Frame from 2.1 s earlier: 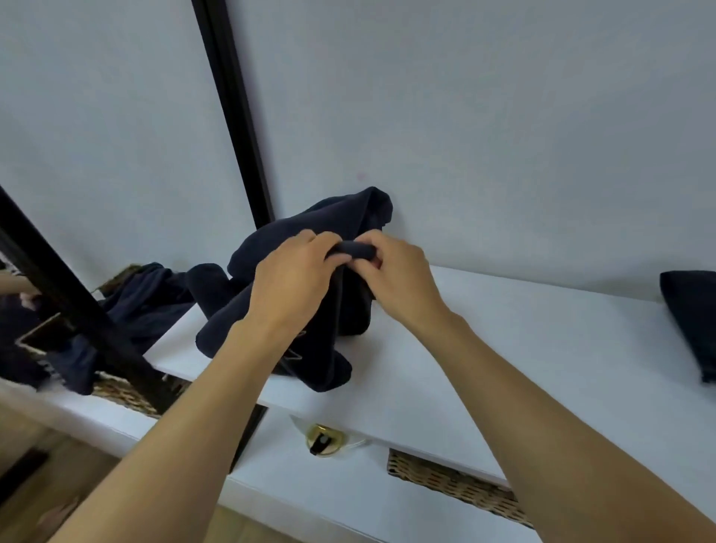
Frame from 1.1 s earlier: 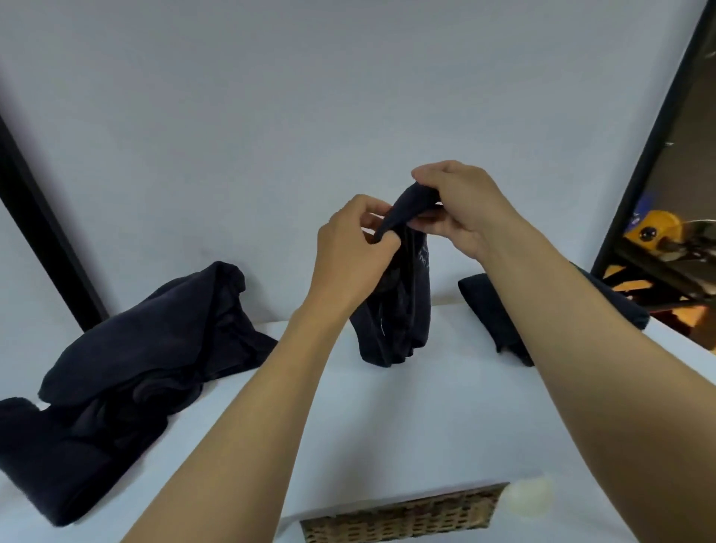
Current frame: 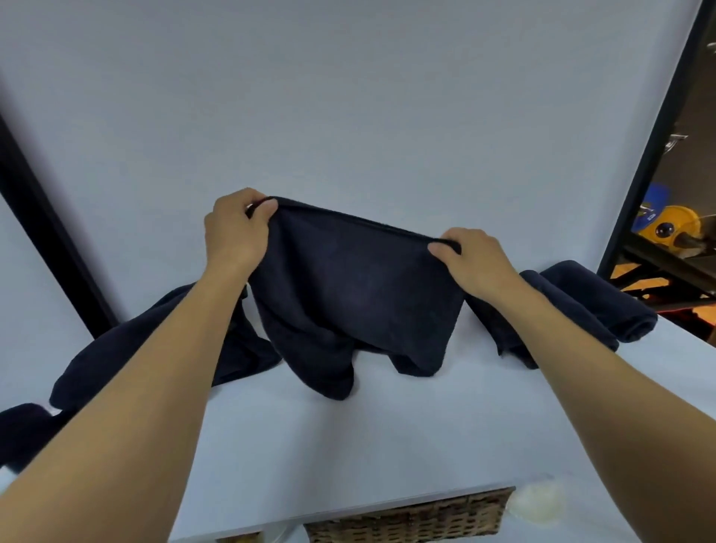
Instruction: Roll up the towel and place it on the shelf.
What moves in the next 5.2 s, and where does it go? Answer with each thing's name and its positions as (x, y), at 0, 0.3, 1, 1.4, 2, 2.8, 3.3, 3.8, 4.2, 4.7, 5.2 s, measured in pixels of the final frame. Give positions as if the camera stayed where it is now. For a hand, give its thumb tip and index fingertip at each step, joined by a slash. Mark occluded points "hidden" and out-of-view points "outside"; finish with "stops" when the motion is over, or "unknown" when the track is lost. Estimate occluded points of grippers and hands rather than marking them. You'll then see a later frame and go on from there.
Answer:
navy towel with white logo: (352, 286) (373, 299) (380, 308) (383, 312) (385, 290) (362, 289) (368, 307) (394, 66) (398, 149) (404, 453) (410, 402)
left hand: (267, 199)/(273, 207) (379, 215)/(370, 195) (394, 179)/(392, 176) (399, 186)/(406, 191) (375, 143)/(383, 157) (264, 175)/(268, 181) (293, 232)/(294, 236) outside outside (259, 363)/(261, 371) (368, 358)/(351, 328)
right hand: (432, 242)/(435, 256) (374, 214)/(382, 226) (397, 161)/(393, 159) (411, 166)/(399, 171) (415, 234)/(421, 239) (468, 213)/(468, 213) (458, 211)/(452, 209) outside outside (545, 334)/(528, 332) (448, 344)/(453, 316)

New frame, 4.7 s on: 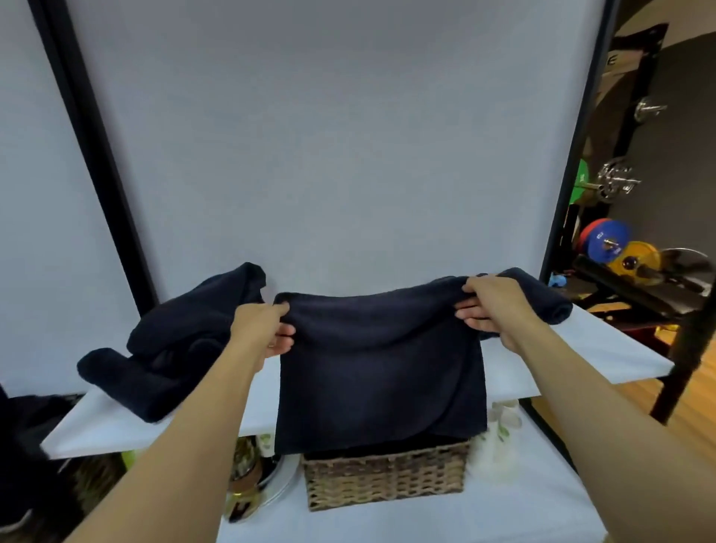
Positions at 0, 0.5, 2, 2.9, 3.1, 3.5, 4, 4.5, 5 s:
navy towel with white logo: (380, 364) (389, 363) (371, 254) (368, 369) (368, 376) (370, 387) (370, 382) (373, 382) (376, 374)
left hand: (288, 306)/(287, 315) (358, 329)/(345, 310) (304, 205)/(302, 196) (298, 359)/(303, 363) (304, 329)/(302, 330) (304, 323)/(291, 326) (305, 308)/(306, 303) (309, 306)/(308, 302) (321, 297)/(311, 295)
right hand: (467, 288)/(459, 289) (419, 322)/(424, 303) (427, 190)/(428, 185) (441, 350)/(444, 355) (430, 315)/(423, 317) (414, 314)/(425, 315) (417, 295)/(424, 297) (425, 297)/(433, 293) (412, 287)/(420, 292)

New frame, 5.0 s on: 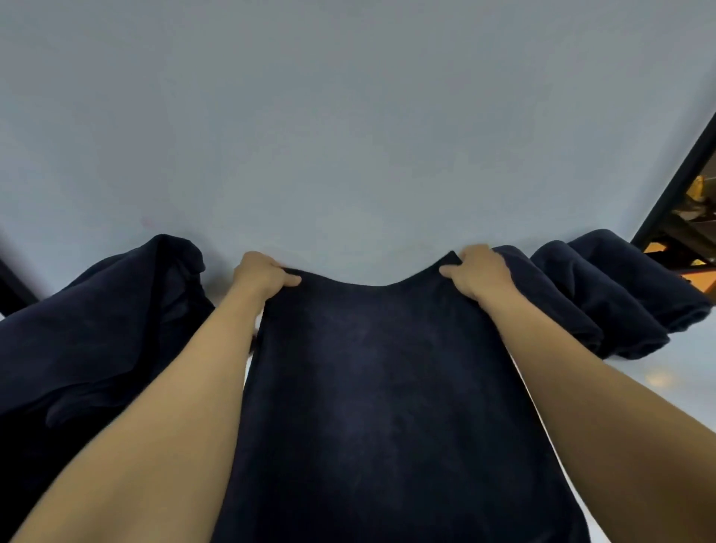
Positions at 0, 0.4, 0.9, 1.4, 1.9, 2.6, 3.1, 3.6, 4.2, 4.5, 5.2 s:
navy towel with white logo: (386, 409) (369, 179) (372, 492) (369, 359) (363, 366) (354, 443) (341, 474) (341, 527) (341, 475) (342, 455) (343, 442)
left hand: (300, 281)/(285, 276) (204, 59)/(180, 44) outside (258, 310)/(255, 303) (316, 341)/(302, 310) (250, 325)/(248, 306) outside/(344, 514) outside (298, 490)/(293, 517) (311, 508)/(292, 493) (318, 473)/(311, 468)
right hand: (445, 267)/(458, 276) (553, 45)/(556, 48) outside/(570, 542) (464, 296)/(481, 307) (385, 332)/(386, 306) (434, 446)/(468, 456) (430, 501)/(413, 463) outside outside outside/(352, 514) (386, 535)/(376, 479)

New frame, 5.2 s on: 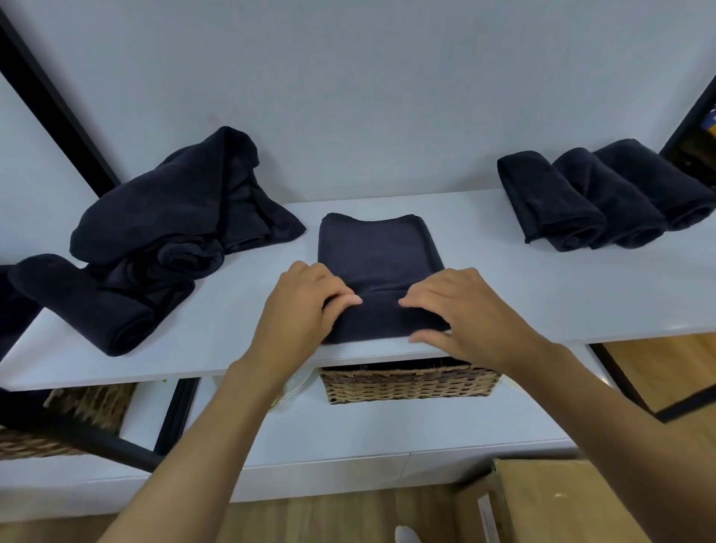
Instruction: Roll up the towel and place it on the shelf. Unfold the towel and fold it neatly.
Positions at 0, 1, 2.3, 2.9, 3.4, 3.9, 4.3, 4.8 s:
navy towel with white logo: (378, 278) (384, 273) (387, 249) (376, 228) (466, 207) (515, 191) (503, 190) (468, 200)
left hand: (360, 291)/(354, 294) (369, 278)/(364, 280) (373, 252)/(367, 234) (354, 203)/(329, 199) (441, 196)/(445, 205) (490, 189)/(489, 205) (488, 206)/(471, 236) (244, 199)/(224, 186)
right hand: (408, 341)/(401, 309) (395, 275)/(394, 273) (391, 244)/(387, 237) (388, 249)/(390, 221) (452, 194)/(465, 194) (504, 178)/(510, 173) (506, 176)/(508, 153) (260, 193)/(242, 181)

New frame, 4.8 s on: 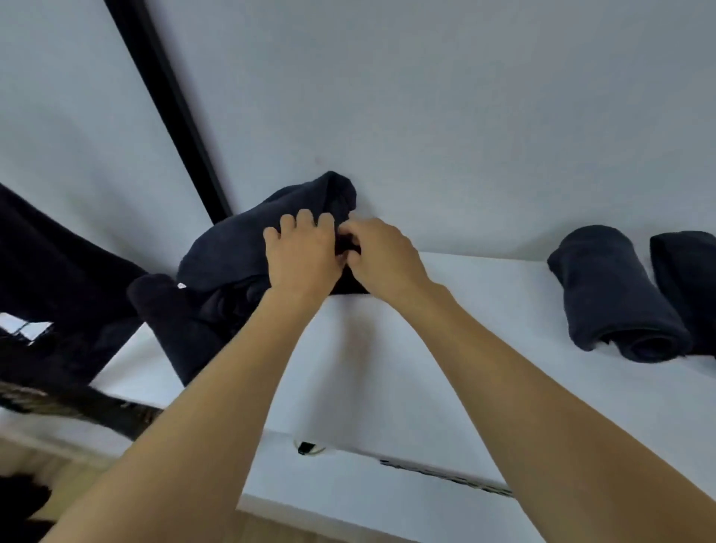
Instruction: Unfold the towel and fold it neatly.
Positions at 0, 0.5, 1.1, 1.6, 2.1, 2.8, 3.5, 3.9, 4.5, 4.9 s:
navy towel with white logo: (263, 235) (270, 228) (332, 162) (390, 188) (325, 234) (401, 272) (473, 258) (486, 248) (460, 237) (492, 216)
left hand: (336, 248)/(320, 232) (280, 225)/(280, 236) outside (301, 75)/(321, 77) (298, 17)/(317, 19) (452, 16)/(391, 65) (582, 13)/(587, 42) (398, 154)/(384, 158) (456, 0)/(453, 13) (390, 157)/(385, 167)
right hand: (354, 248)/(338, 232) (297, 238)/(289, 223) (316, 18)/(306, 29) (360, 66)/(383, 118) (382, 127)/(372, 124) (449, 45)/(439, 56) (583, 50)/(606, 99) outside/(705, 61) (464, 20)/(459, 35) outside

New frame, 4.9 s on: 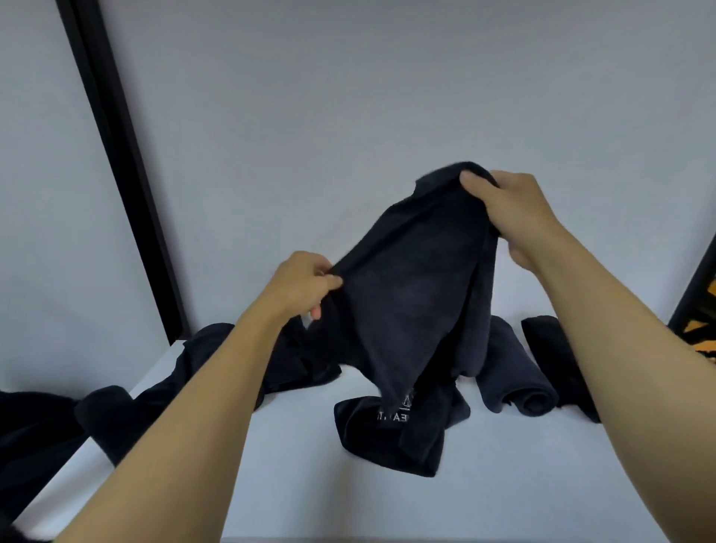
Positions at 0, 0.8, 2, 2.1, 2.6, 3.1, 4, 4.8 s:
navy towel with white logo: (412, 313) (405, 263) (401, 412) (396, 396) (391, 424) (394, 441) (387, 300) (389, 338)
left hand: (337, 276)/(334, 283) (310, 144)/(329, 133) (260, 286)/(262, 284) (283, 283)/(284, 282) (343, 415)/(323, 375) (296, 489)/(279, 491) (267, 148)/(270, 149) (246, 301)/(258, 298)
right hand: (462, 172)/(457, 195) (498, 157)/(488, 153) (541, 287)/(535, 306) (514, 288)/(516, 304) (444, 410)/(449, 382) (546, 460)/(554, 462) (537, 157)/(535, 151) (528, 316)/(533, 317)

